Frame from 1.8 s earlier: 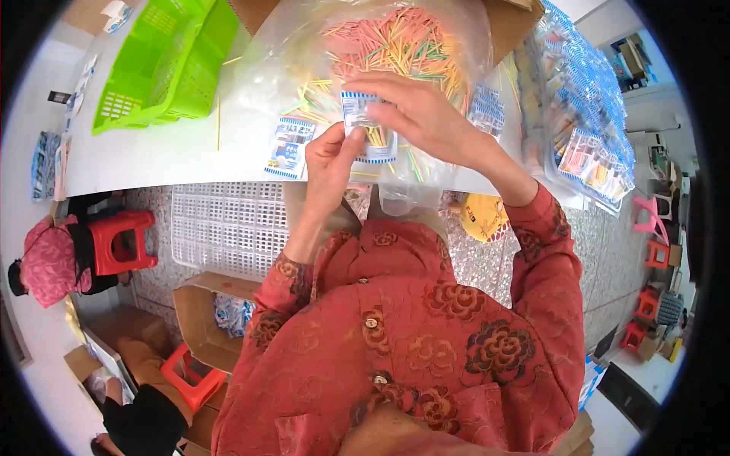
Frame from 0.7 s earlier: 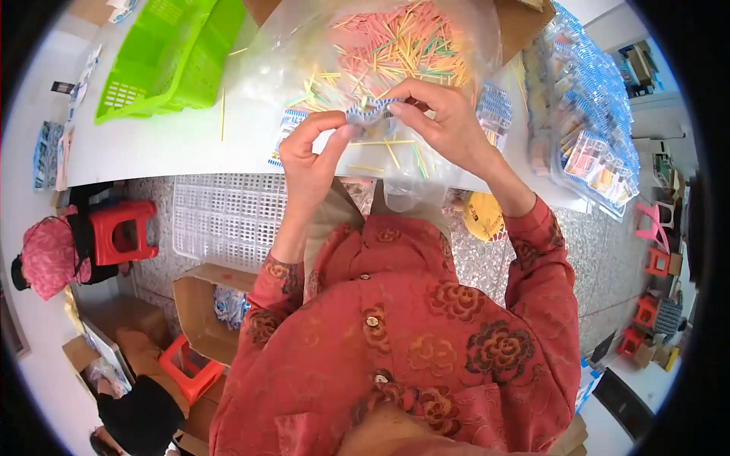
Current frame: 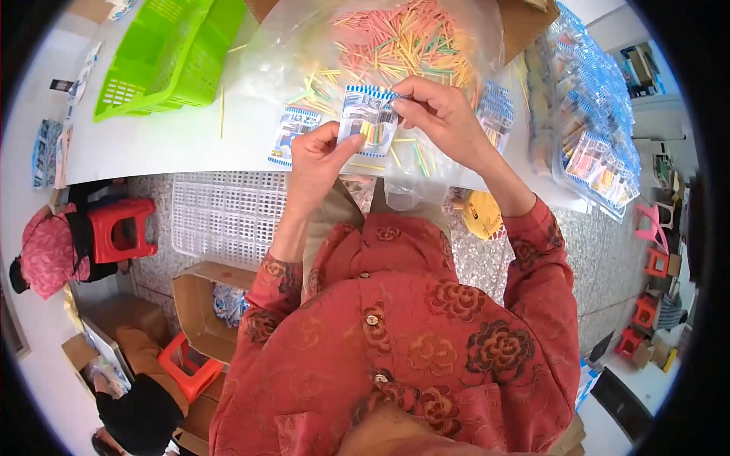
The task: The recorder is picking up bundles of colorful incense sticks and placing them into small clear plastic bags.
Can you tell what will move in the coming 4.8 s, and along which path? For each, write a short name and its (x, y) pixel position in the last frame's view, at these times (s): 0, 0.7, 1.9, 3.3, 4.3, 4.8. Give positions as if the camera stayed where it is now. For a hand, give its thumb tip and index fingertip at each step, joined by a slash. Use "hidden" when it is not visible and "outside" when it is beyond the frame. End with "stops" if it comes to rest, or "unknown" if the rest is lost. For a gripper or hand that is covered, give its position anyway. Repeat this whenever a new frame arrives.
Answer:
small blue-and-white printed plastic bag: (368, 120) (285, 106) (229, 161) (340, 139) (380, 137) (383, 127)
bunch of pink and yellow sticks: hidden hidden hidden (391, 60) (435, 79) (411, 82)
left hand: (358, 136)/(361, 135) (303, 129)/(298, 120) (254, 172)/(248, 164) (345, 159)/(340, 140) (380, 148)/(377, 146) (382, 143)/(381, 139)
right hand: (395, 105)/(389, 104) (388, 123)/(384, 116) (324, 105)/(312, 104) (394, 69)/(391, 65) (432, 85)/(421, 79) (406, 96)/(398, 87)

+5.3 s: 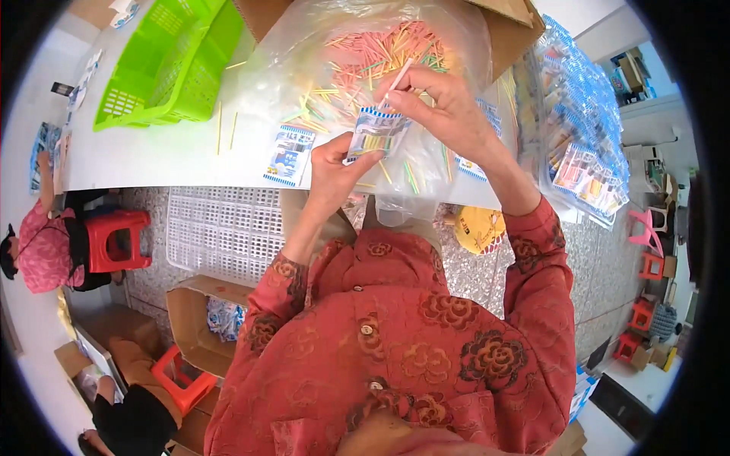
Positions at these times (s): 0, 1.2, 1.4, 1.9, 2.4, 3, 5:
small blue-and-white printed plastic bag: (378, 133) (378, 135) (378, 137) (372, 141) (385, 151) (475, 161) (481, 149)
small blue-and-white printed plastic bag: (290, 155) (290, 155) (290, 155) (290, 155) (290, 155) (290, 155) (356, 167)
left hand: (375, 154)/(375, 143) (376, 158)/(377, 144) (375, 158)/(376, 146) (376, 159)/(376, 148) (379, 157)/(380, 150) (341, 165)/(344, 158) (342, 170)/(341, 169)
right hand: (391, 99)/(381, 99) (395, 103)/(363, 71) (393, 103)/(361, 69) (375, 119)/(353, 84) (398, 139)/(386, 111) (475, 152)/(472, 144) (364, 156)/(365, 145)

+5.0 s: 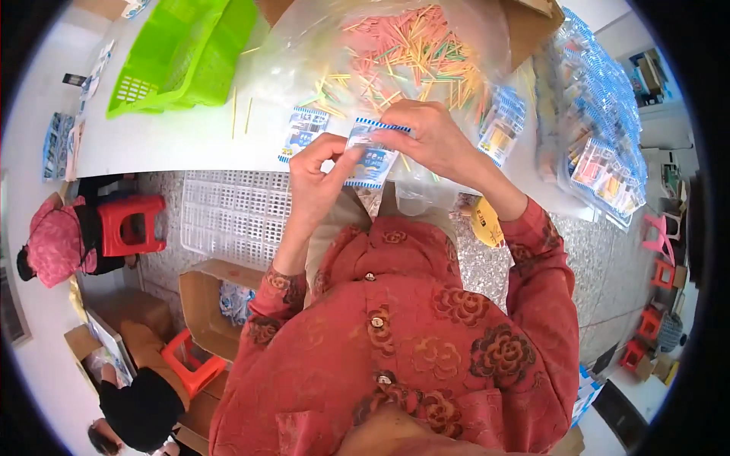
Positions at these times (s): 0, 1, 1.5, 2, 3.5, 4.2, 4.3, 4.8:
small blue-and-white printed plastic bag: (372, 153) (375, 163) (377, 173) (374, 161) (346, 180) (351, 182) (336, 186) (341, 182)
left hand: (357, 154)/(357, 154) (375, 164)/(367, 166) (378, 175)/(369, 177) (372, 173)/(370, 167) (341, 187)/(338, 172) (350, 187)/(347, 182) (340, 189)/(337, 185) (341, 188)/(337, 184)
right hand: (380, 141)/(381, 130) (399, 153)/(393, 134) (397, 176)/(395, 164) (389, 170)/(391, 163) (352, 33)/(344, 24) (355, 44)/(351, 35) (336, 49)/(331, 43) (322, 51)/(316, 39)

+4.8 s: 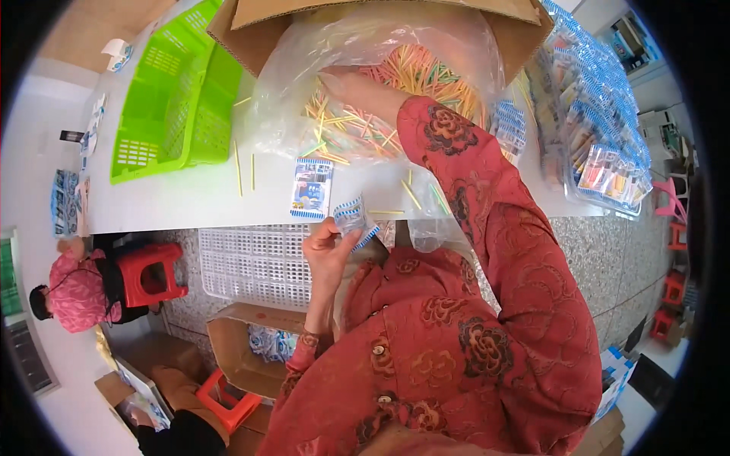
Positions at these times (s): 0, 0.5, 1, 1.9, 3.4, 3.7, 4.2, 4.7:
small blue-and-white printed plastic bag: (355, 222) (357, 222) (369, 214) (391, 181) (406, 155) (397, 160) (385, 173) (392, 175)
bunch of pink sticks: hidden hidden (391, 79) (425, 157) (406, 136) (398, 163) (385, 179) (391, 182)
left hand: (356, 232)/(352, 229) (356, 233)/(353, 220) (367, 221)/(363, 219) (388, 191)/(383, 189) (398, 165)/(398, 155) (393, 165)/(393, 155) (367, 168)/(377, 168) (372, 177)/(373, 170)
right hand: (315, 91)/(306, 78) (317, 91)/(316, 83) (385, 84)/(392, 84) (430, 157)/(424, 150) (410, 113)/(394, 111) (397, 127)/(379, 125) (400, 147)/(396, 142) (397, 160)/(394, 157)

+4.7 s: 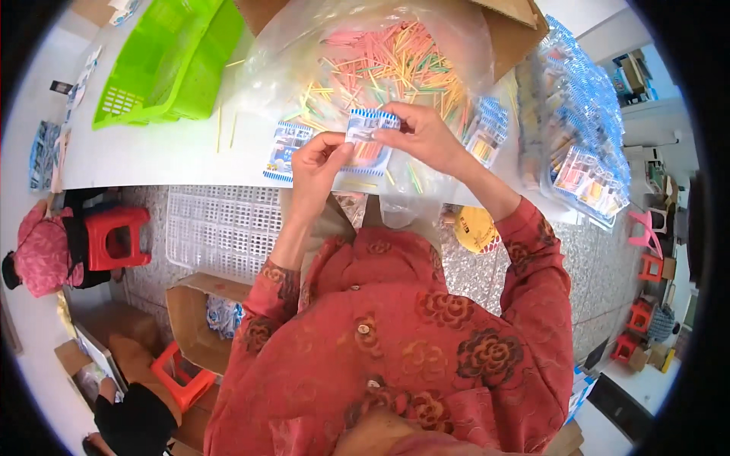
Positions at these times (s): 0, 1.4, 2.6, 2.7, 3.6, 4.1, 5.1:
small blue-and-white printed plastic bag: (370, 141) (480, 151) (475, 147) stops
small blue-and-white printed plastic bag: (286, 149) (286, 149) (286, 147) (284, 146) (263, 133) (281, 147) (333, 150)
bunch of pink sticks: (367, 150) (476, 155) stops
left hand: (349, 146)/(351, 141) (358, 161)/(363, 153) (267, 147)/(260, 149) (264, 149)/(258, 150) (249, 143)/(252, 145) (266, 156)/(270, 158) (332, 162)/(326, 167)
right hand: (376, 132)/(374, 130) (481, 149)/(480, 143) (439, 160)/(432, 155) (426, 157)/(419, 149) (311, 133)/(310, 124) (296, 116)/(302, 117) (353, 147)/(344, 127)

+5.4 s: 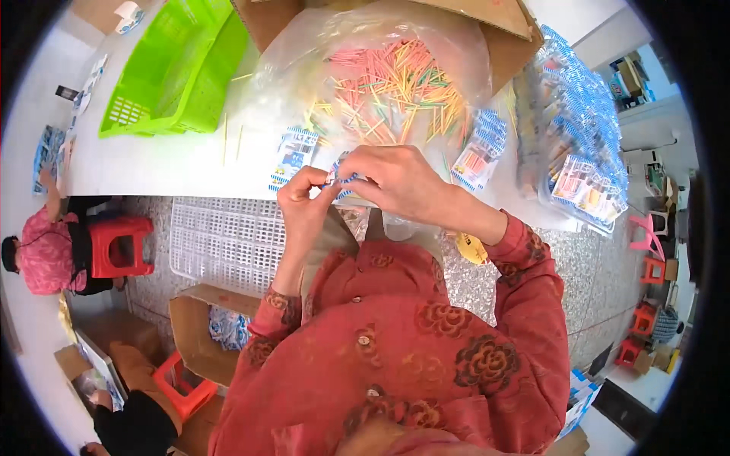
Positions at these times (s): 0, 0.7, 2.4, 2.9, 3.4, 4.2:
small blue-and-white printed plastic bag: (342, 177) (323, 174) hidden (362, 167) (387, 161) (394, 154)
bunch of pink and orange sticks: hidden hidden (407, 96) (410, 90) (424, 112) (411, 112)
left hand: (338, 182)/(330, 185) (320, 184)/(313, 191) unknown
right hand: (351, 183)/(348, 171) (375, 72)/(389, 68) (397, 107)/(400, 101) (400, 100)/(402, 100) (414, 122)/(402, 125) (406, 117)/(400, 119)

